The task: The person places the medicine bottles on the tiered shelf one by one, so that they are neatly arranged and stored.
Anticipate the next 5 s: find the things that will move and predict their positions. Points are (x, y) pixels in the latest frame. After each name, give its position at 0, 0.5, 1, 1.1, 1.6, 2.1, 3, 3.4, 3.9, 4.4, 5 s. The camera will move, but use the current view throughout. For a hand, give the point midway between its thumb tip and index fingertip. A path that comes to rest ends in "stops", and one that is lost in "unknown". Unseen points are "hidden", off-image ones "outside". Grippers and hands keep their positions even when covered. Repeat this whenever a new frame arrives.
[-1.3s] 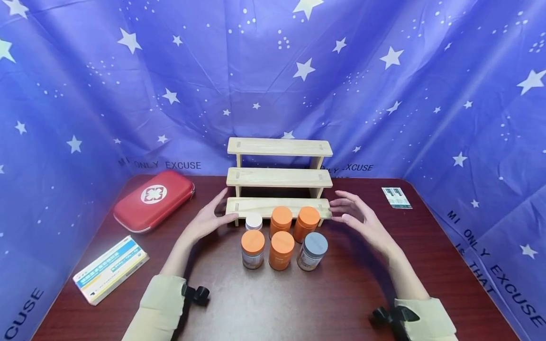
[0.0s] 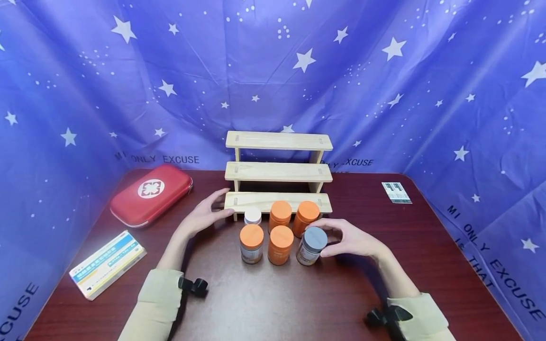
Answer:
gray-capped medicine bottle: (311, 245) (313, 246) (333, 232) (338, 226) (344, 186) (330, 147) (275, 101) (264, 104) (254, 118) stops
right hand: (317, 242) (318, 244) (339, 227) (344, 220) (353, 178) (338, 135) (278, 86) (266, 91) (256, 104) (257, 109) (260, 114)

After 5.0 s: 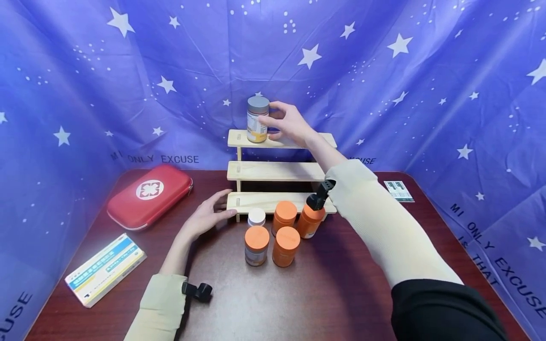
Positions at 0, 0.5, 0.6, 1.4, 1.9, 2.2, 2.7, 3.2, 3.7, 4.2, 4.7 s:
orange medicine bottle: (311, 221) (311, 221) (311, 221) (311, 221) (311, 221) (311, 221) (310, 219) (311, 220) (315, 216) (319, 208) (321, 187)
right hand: (264, 112) (296, 128) (303, 136) (329, 182) (321, 202) (318, 208) (314, 214) (313, 215) (318, 210) (324, 200) (327, 179)

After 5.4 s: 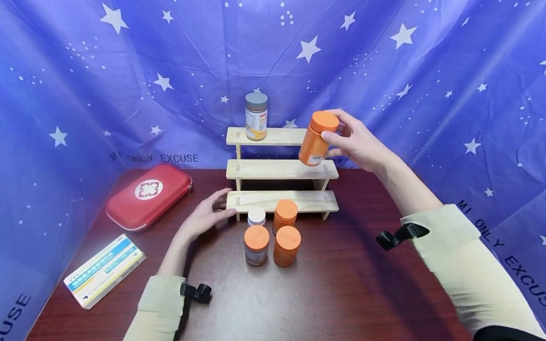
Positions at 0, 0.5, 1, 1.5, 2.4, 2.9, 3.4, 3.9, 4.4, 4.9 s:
orange medicine bottle: (318, 138) (307, 118) (295, 107) (291, 108) (284, 116) stops
right hand: (324, 125) (310, 102) (298, 92) (293, 94) (284, 103) (286, 103) (288, 106) (295, 113) (315, 132) (323, 168)

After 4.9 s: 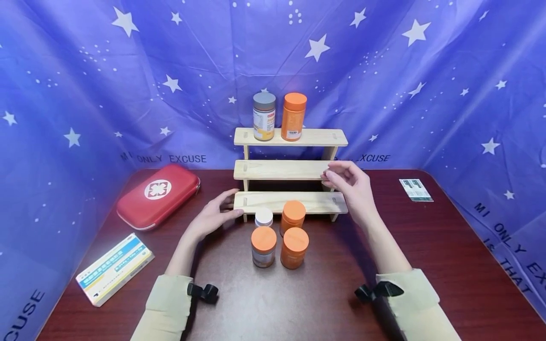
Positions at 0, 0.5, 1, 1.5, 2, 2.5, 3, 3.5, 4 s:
orange medicine bottle: (294, 248) (294, 248) (294, 248) (294, 248) (293, 248) (298, 248) (320, 233) (336, 211) (345, 193)
right hand: (332, 169) (325, 197) (315, 228) (304, 240) (297, 244) (304, 244) (328, 227) (345, 203) (357, 181)

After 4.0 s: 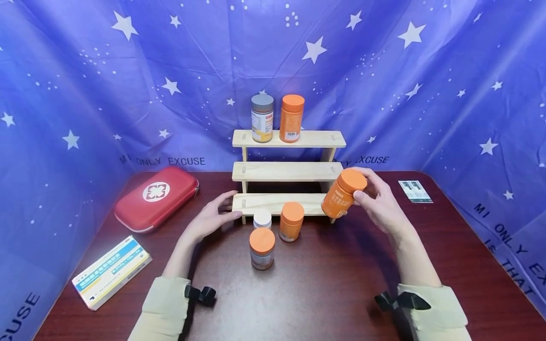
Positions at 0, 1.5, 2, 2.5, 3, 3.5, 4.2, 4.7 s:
orange medicine bottle: (344, 194) (347, 152) (342, 118) (331, 112) (323, 117) stops
right hand: (355, 181) (355, 138) (350, 102) (337, 94) (328, 98) (325, 100) (324, 103) (325, 106)

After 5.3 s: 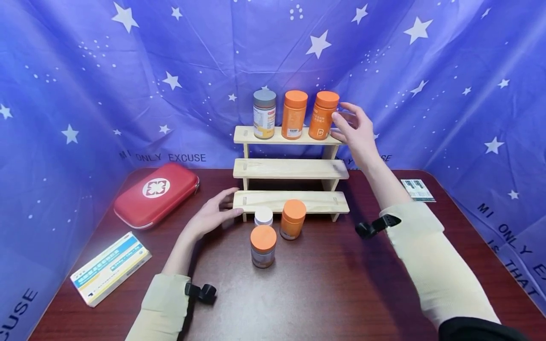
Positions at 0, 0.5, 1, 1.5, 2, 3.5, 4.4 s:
orange medicine bottle: (293, 220) (293, 220) (293, 220) (293, 220) (293, 220) (296, 218) (302, 201)
right hand: (342, 108) (343, 141) (324, 183) (308, 195) (300, 205) (298, 212) (306, 193)

